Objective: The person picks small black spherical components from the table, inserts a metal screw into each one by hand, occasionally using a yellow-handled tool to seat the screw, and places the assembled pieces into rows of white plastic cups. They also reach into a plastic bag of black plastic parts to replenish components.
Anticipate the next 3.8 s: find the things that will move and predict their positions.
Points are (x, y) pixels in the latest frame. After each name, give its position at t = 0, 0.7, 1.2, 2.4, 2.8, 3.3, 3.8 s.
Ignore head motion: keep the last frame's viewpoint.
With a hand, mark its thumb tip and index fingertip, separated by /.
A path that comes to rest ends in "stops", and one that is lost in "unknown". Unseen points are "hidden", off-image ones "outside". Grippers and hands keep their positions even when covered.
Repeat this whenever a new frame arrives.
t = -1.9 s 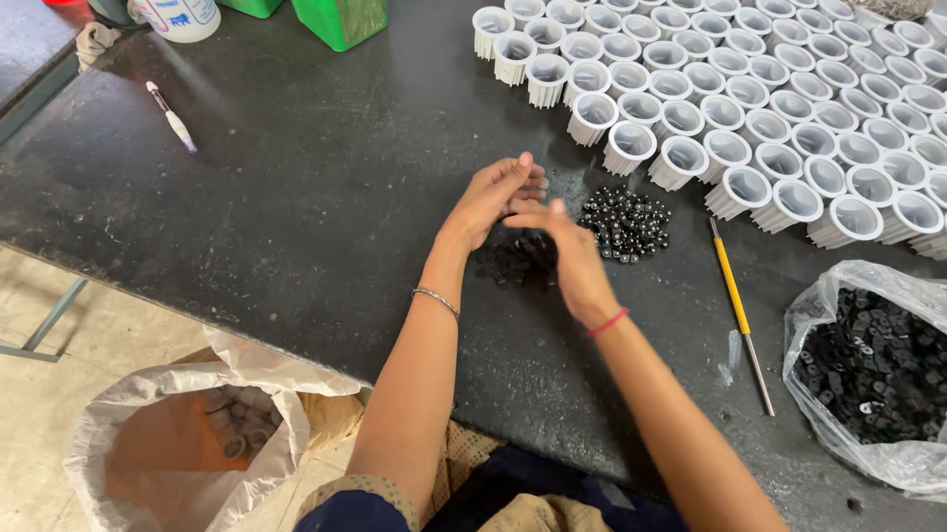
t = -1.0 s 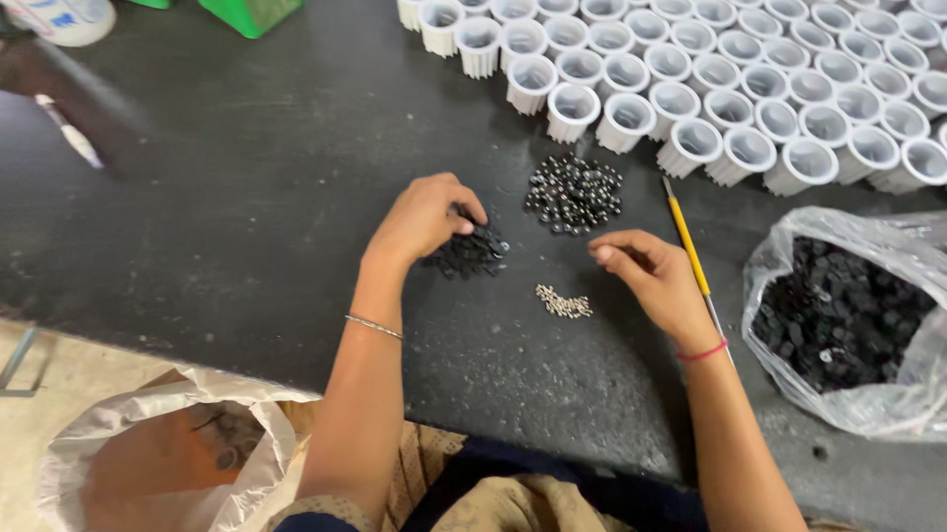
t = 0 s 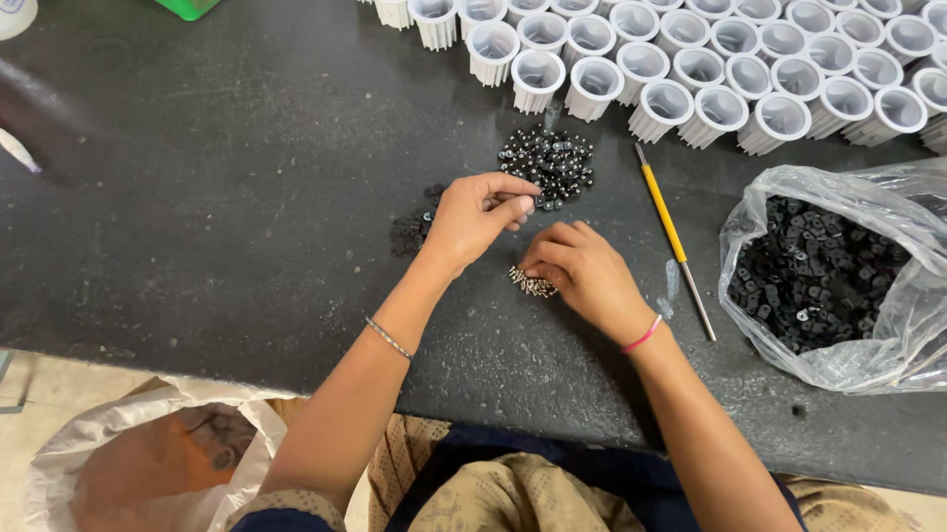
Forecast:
small black plastic piece: (536, 197) (560, 211) (565, 214) (530, 170) (539, 183) (566, 203) (576, 207)
tiny metal screw: (524, 270) (563, 215) (567, 216) (531, 170) (541, 183) hidden hidden
tiny metal screw: hidden hidden hidden (521, 267) (550, 225) (578, 205) (579, 211)
left hand: (526, 204)/(533, 193) (551, 214)/(552, 207) (558, 222)/(560, 213) (521, 175)/(519, 167) (538, 189)/(537, 181) (559, 213)/(561, 201) (572, 221)/(568, 212)
right hand: (535, 274)/(529, 266) (567, 219)/(579, 213) (579, 216)/(577, 204) (532, 275)/(523, 263) (562, 227)/(562, 221) (589, 214)/(590, 199) (586, 218)/(590, 209)

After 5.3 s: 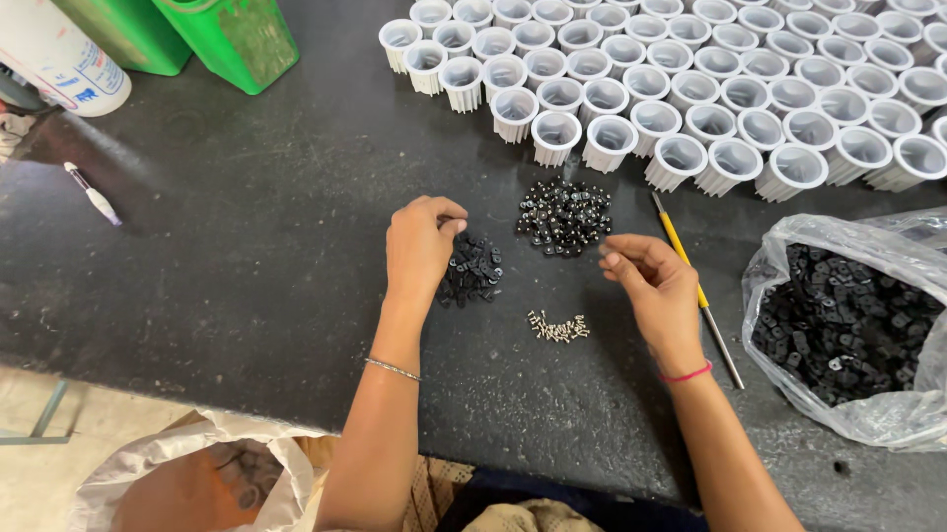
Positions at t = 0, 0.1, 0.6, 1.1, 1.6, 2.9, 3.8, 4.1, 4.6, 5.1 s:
small black plastic piece: hidden hidden hidden (472, 234) (552, 236) (589, 265) (601, 257) (578, 245) (571, 233) (559, 225)
tiny metal screw: hidden hidden hidden hidden (596, 316) (592, 266) (602, 257) (581, 245) hidden hidden
tiny metal screw: hidden hidden hidden hidden hidden (588, 304) (588, 304) (591, 298) (596, 287) (599, 272)
left hand: (461, 222)/(460, 213) (467, 229)/(464, 220) (455, 232)/(456, 222) (470, 230)/(468, 228) (542, 233)/(549, 230) (582, 275)/(581, 266) (590, 265)/(592, 254) (566, 247)/(562, 239) (561, 234)/(572, 225) (556, 231)/(566, 220)
right hand: (613, 256)/(610, 241) (613, 256)/(610, 241) (612, 261)/(609, 248) (609, 319)/(599, 304) (602, 323)/(601, 312) (601, 275)/(604, 263) (614, 268)/(607, 251) (594, 306)/(593, 292) (601, 293)/(606, 286) (607, 281)/(603, 267)

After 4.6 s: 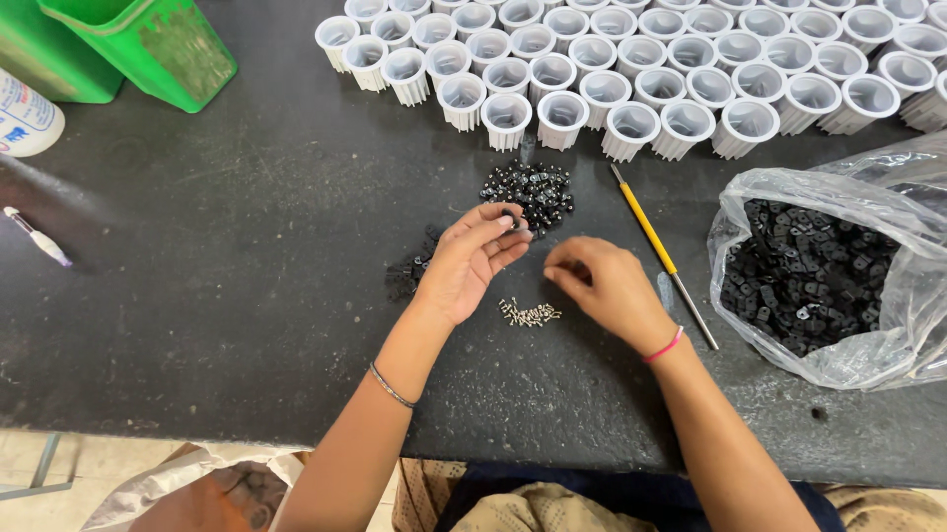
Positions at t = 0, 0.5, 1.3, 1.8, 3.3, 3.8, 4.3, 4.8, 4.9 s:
small black plastic piece: (512, 219) (500, 213) (500, 222) (524, 229) (549, 245) (550, 252) (545, 258) hidden hidden
tiny metal screw: (546, 270) (546, 255) (562, 239) (565, 234) (553, 248) (551, 252) hidden hidden hidden
left hand: (502, 221)/(512, 211) (497, 219)/(508, 206) (502, 225)/(507, 218) (522, 236)/(531, 225) (542, 253)/(538, 248) (543, 260)/(539, 256) (540, 264)/(535, 262) (415, 222)/(419, 210) (407, 231)/(416, 218)
right hand: (551, 276)/(555, 268) (555, 263)/(550, 250) (570, 244)/(568, 234) (576, 238)/(573, 227) (559, 252)/(564, 242) (560, 259)/(560, 240) (552, 262)/(549, 256) (567, 232)/(567, 209) (569, 232)/(567, 212)

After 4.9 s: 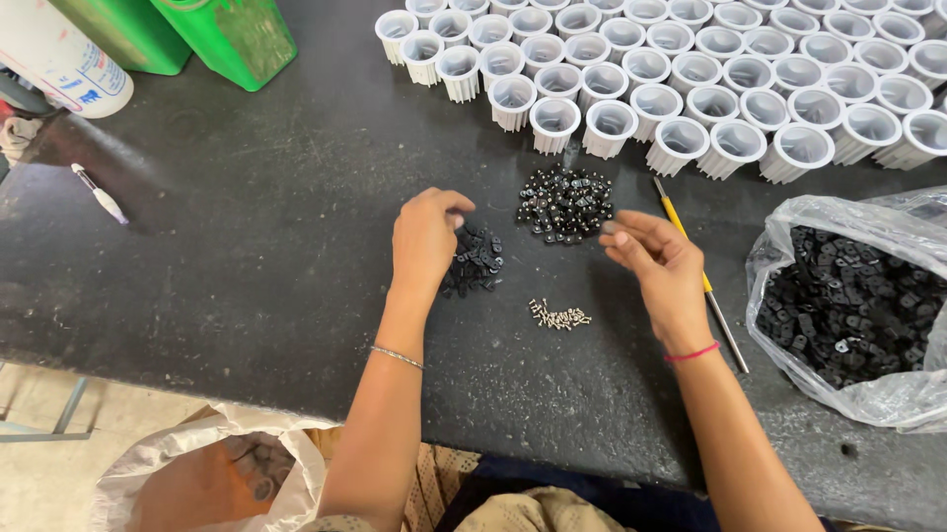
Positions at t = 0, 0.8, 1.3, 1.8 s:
small black plastic piece: hidden (486, 205) (550, 232) (569, 246)
tiny metal screw: hidden (587, 308) (595, 266) (603, 254)
left hand: (459, 219)/(469, 208) (484, 197)/(484, 191) (542, 231)/(544, 228) (563, 247)/(571, 235)
right hand: (620, 235)/(619, 216) (591, 313)/(586, 301) (614, 260)/(610, 260) (611, 259)/(607, 253)

